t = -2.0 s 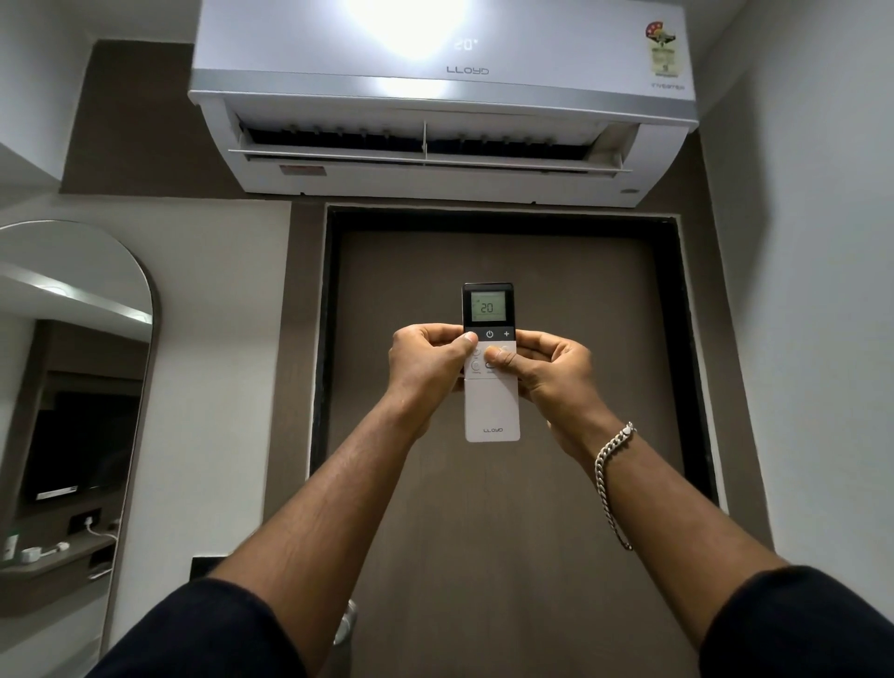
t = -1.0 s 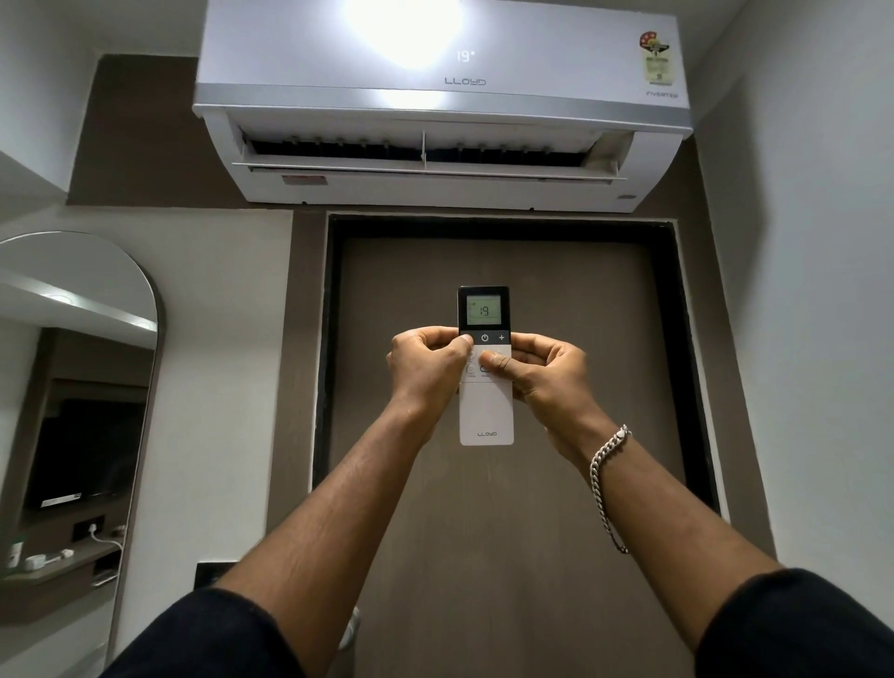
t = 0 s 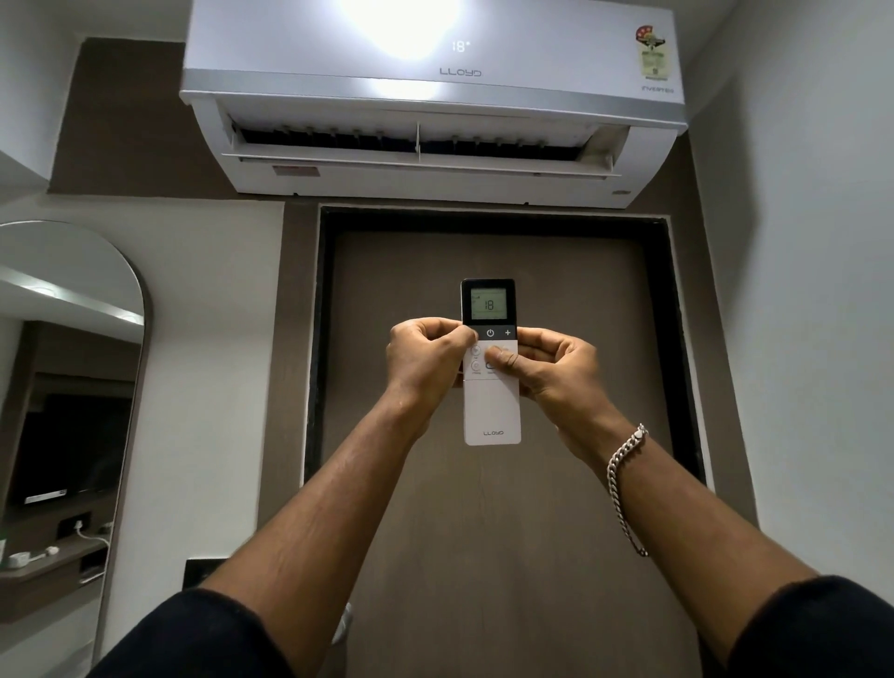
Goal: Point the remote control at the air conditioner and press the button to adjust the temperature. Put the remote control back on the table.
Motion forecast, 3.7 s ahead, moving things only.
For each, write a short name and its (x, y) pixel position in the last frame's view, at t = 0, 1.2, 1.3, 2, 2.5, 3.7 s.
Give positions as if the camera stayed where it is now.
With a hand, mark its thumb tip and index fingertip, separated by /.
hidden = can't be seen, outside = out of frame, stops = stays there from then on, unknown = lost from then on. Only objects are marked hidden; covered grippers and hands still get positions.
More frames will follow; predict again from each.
white air conditioner remote control: (492, 362) (499, 360) (499, 360) (507, 417) outside hidden
left hand: (468, 332)/(471, 339) (477, 328)/(479, 337) (477, 327)/(479, 337) (493, 394)/(493, 399) (644, 676)/(647, 674) unknown
right hand: (491, 354)/(496, 334) (501, 353)/(507, 331) (500, 355)/(506, 333) (511, 417)/(515, 397) outside unknown

